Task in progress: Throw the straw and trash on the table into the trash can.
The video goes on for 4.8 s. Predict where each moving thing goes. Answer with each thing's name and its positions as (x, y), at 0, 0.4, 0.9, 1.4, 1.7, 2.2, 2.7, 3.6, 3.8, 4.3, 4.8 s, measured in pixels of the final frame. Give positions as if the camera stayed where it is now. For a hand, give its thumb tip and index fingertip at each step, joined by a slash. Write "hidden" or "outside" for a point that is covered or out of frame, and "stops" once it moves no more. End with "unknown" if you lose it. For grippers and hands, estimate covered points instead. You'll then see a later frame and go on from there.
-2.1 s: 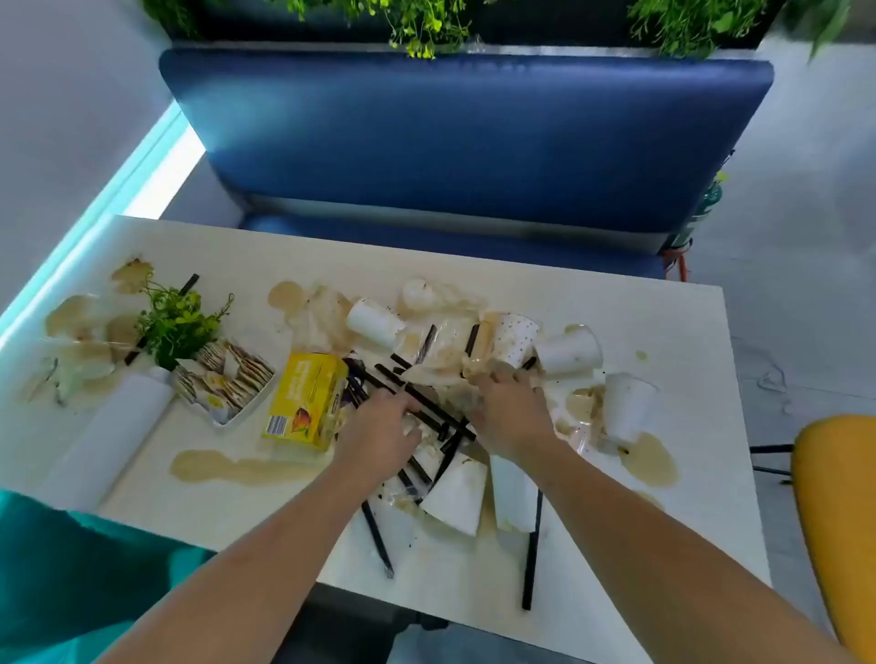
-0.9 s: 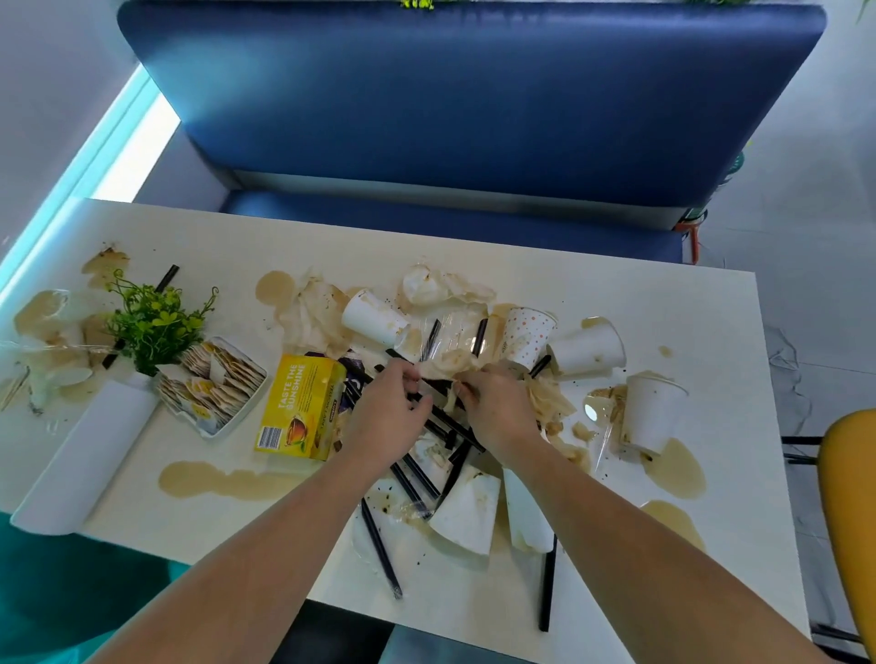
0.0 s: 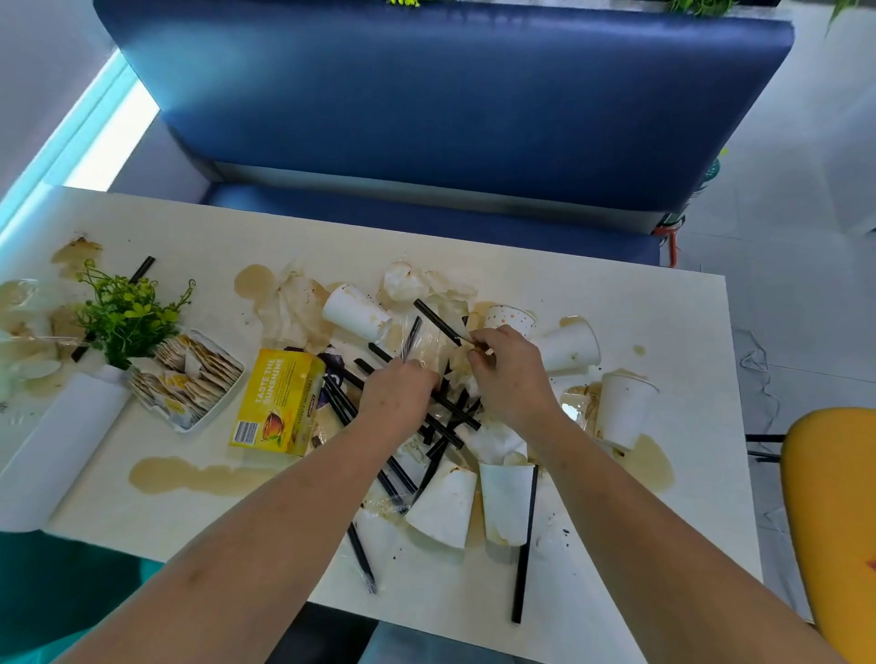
black straw with tissue scrap: (452, 333) (472, 328) (453, 351) (302, 384) (67, 456) outside outside hidden hidden hidden hidden
black straw: (433, 393) (427, 372) (407, 406) (220, 499) outside outside outside hidden hidden hidden hidden
left hand: (416, 388)/(431, 382) (420, 372)/(432, 358) (417, 386)/(419, 376) (283, 442)/(247, 429) (86, 513)/(45, 503) outside outside outside outside (28, 463)/(4, 441) (220, 425)/(213, 406)
right hand: (477, 348)/(471, 331) (495, 345)/(490, 328) (478, 368)/(470, 351) (348, 397)/(338, 376) (131, 460)/(128, 445) outside outside outside outside (117, 405)/(105, 398) (312, 393)/(313, 372)

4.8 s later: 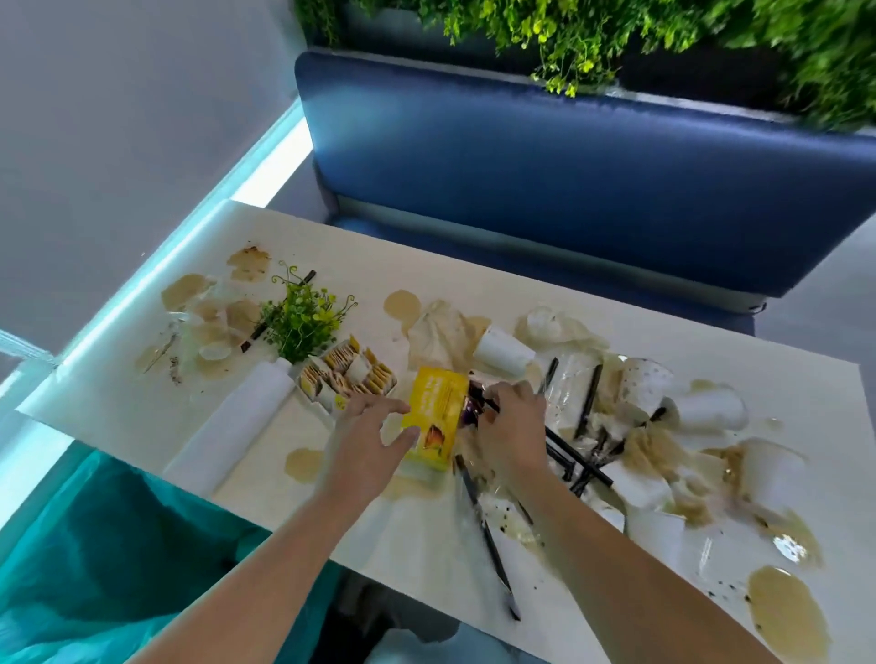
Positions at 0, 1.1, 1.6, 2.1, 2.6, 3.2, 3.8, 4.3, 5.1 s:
black straw: (564, 448) (529, 414) (546, 387) (544, 382) (566, 389) (542, 400) (559, 408) (531, 395) (111, 527)
black straw: hidden (569, 434) (570, 390) (564, 426) (564, 437) (564, 433) (576, 435) (571, 416) (130, 487)
left hand: (414, 427)/(406, 409) (455, 434)/(445, 404) (508, 414)/(500, 387) (535, 411)/(536, 397) (556, 418)/(550, 416) (565, 435)/(548, 425) (582, 442)/(562, 419) (554, 433)/(532, 419) (136, 554)/(121, 543)
right hand: (487, 413)/(484, 394) (538, 425)/(539, 410) (551, 394)/(553, 382) (545, 393)/(544, 384) (562, 406)/(565, 391) (564, 424)/(571, 404) (583, 393)/(570, 374) (561, 401)/(565, 385) (143, 476)/(124, 464)

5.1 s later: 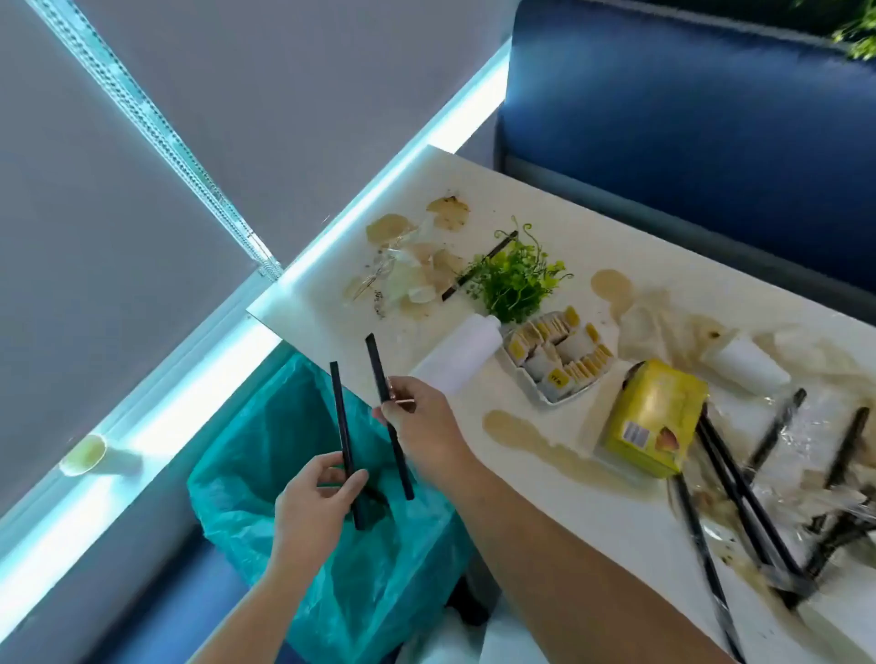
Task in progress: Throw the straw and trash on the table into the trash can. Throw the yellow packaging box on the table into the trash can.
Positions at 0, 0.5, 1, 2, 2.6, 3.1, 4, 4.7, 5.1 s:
black straw: (346, 445) (309, 468) (340, 490) stops
black straw: (390, 416) (342, 438) (351, 491) stops
yellow tea box: (654, 418) (654, 418) (654, 418) (654, 418) (632, 415) (633, 407) (616, 391) (496, 372) (375, 407)
left hand: (365, 475)/(354, 462) (307, 478)/(299, 468) (302, 455)/(290, 444) (573, 373)/(564, 347) (638, 406)/(634, 404) (660, 387)/(644, 381) (666, 362)/(648, 353) (462, 359)/(455, 357) (291, 394)/(296, 394)
right hand: (385, 407)/(373, 392) (327, 438)/(321, 430) (329, 442)/(332, 423) (645, 383)/(639, 368) (680, 415)/(682, 410) (695, 401)/(695, 394) (712, 358)/(712, 347) (549, 366)/(562, 356) (384, 407)/(395, 401)

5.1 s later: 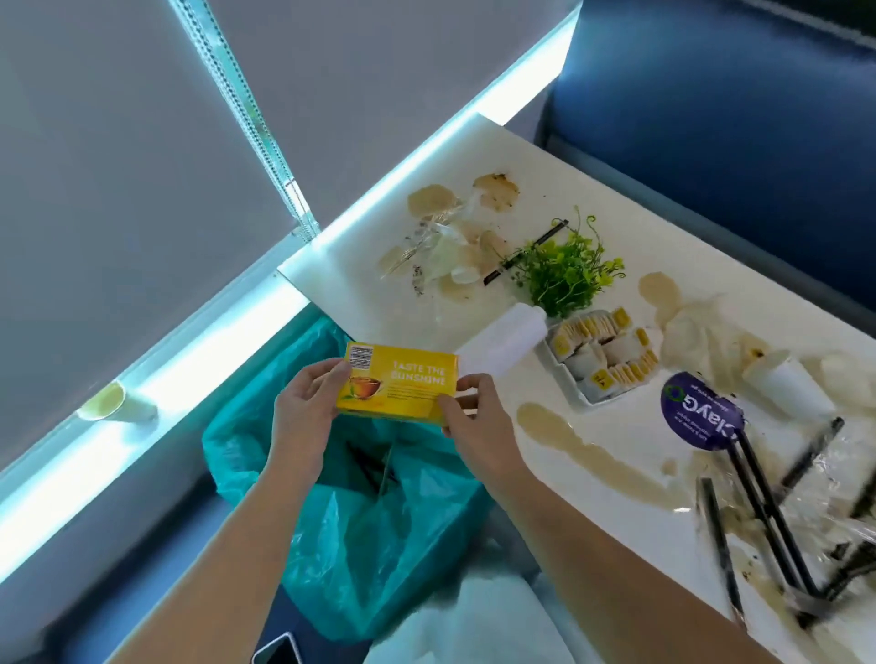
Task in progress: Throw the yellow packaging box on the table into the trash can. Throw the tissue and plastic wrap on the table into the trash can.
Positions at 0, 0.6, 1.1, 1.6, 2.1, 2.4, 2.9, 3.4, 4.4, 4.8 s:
yellow tea box: (397, 382) (375, 450) (385, 484) stops
crumpled stained tissue: (706, 345) (706, 345) (706, 345) (706, 345) (706, 345) (697, 334) (690, 337) (675, 358) (744, 377) (757, 385)
left hand: (343, 368)/(345, 368) (290, 420)/(274, 419) (368, 345)/(353, 326) (552, 333)/(533, 303) (668, 338)/(637, 307) (680, 345)/(655, 316) (682, 325)/(685, 314) (669, 341)/(684, 322) (751, 358)/(757, 352) (790, 396)/(792, 361)
right hand: (438, 392)/(448, 387) (371, 439)/(384, 432) (427, 376)/(418, 375) (615, 352)/(610, 344) (702, 359)/(701, 337) (692, 366)/(687, 357) (703, 369)/(703, 347) (705, 385)/(720, 343) (780, 389)/(789, 374) (799, 396)/(806, 382)

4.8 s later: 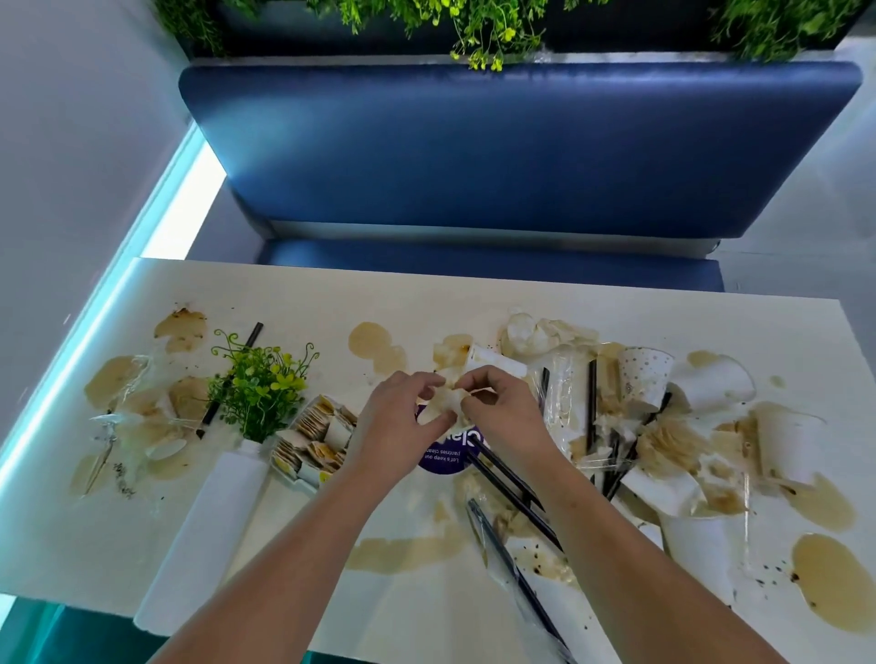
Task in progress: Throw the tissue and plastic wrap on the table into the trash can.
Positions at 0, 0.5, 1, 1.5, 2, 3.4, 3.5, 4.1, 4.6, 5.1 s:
crumpled stained tissue: (445, 405) (427, 410) (421, 411) (418, 415) (368, 448) (253, 644) stops
white paper cup: (494, 364) (487, 370) (482, 378) (484, 373) (415, 414) (301, 620) stops
clear plastic straw wrapper: hidden hidden hidden hidden hidden hidden hidden hidden (122, 525) (136, 500)
left hand: (455, 412)/(445, 377) (424, 397)/(423, 397) (406, 403)/(400, 378) (392, 421)/(387, 400) (300, 512)/(291, 499) outside outside (32, 550)/(24, 539) (81, 472)/(85, 462) (129, 484)/(114, 479)
right hand: (465, 405)/(458, 392) (477, 381)/(489, 326) (483, 394)/(487, 330) (469, 395)/(489, 341) (356, 489)/(398, 408) outside outside/(36, 658) (102, 550)/(102, 525) (138, 514)/(146, 513) (129, 447)/(121, 428)

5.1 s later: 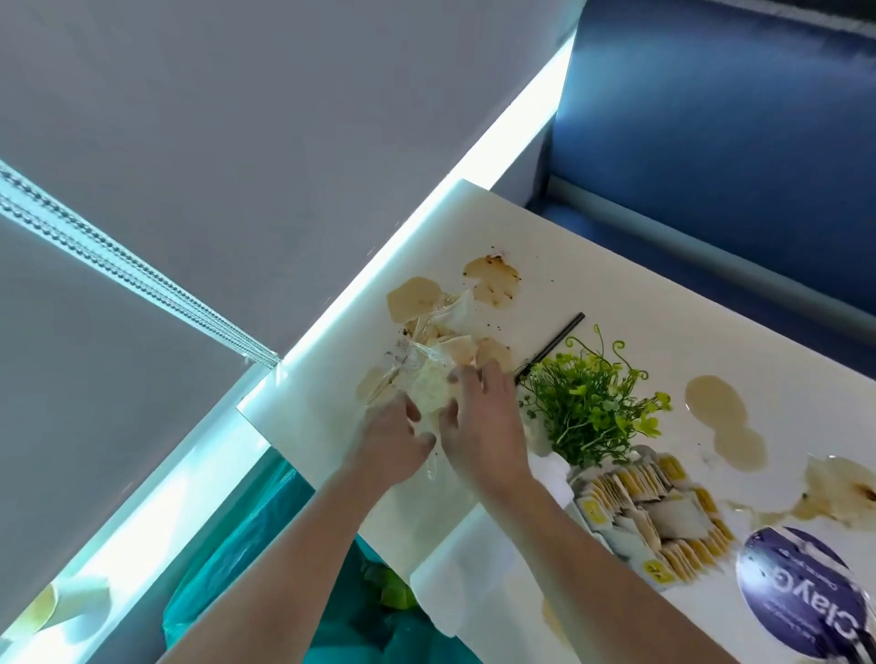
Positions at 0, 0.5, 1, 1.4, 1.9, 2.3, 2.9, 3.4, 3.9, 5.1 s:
clear plastic straw wrapper: (431, 456) (423, 454) (383, 466) (325, 544) (241, 648) outside outside hidden hidden hidden
thin tissue with plastic wrap: (435, 375) (439, 374) (420, 374) (396, 390) (386, 446) (348, 530) (416, 612) stops
left hand: (427, 433)/(415, 419) (422, 474)/(423, 463) (388, 470)/(383, 464) (331, 522)/(328, 517) outside/(239, 660) outside (264, 662)/(260, 655) (290, 553)/(283, 534) (370, 458)/(345, 424) (424, 416)/(405, 388)
right hand: (455, 405)/(456, 381) (456, 380)/(458, 359) (454, 383)/(452, 372) (419, 420)/(420, 409) (364, 513)/(362, 506) (308, 619)/(309, 606) (324, 637)/(343, 582) (351, 535)/(346, 493) (448, 415)/(467, 372) (474, 346)/(464, 341)

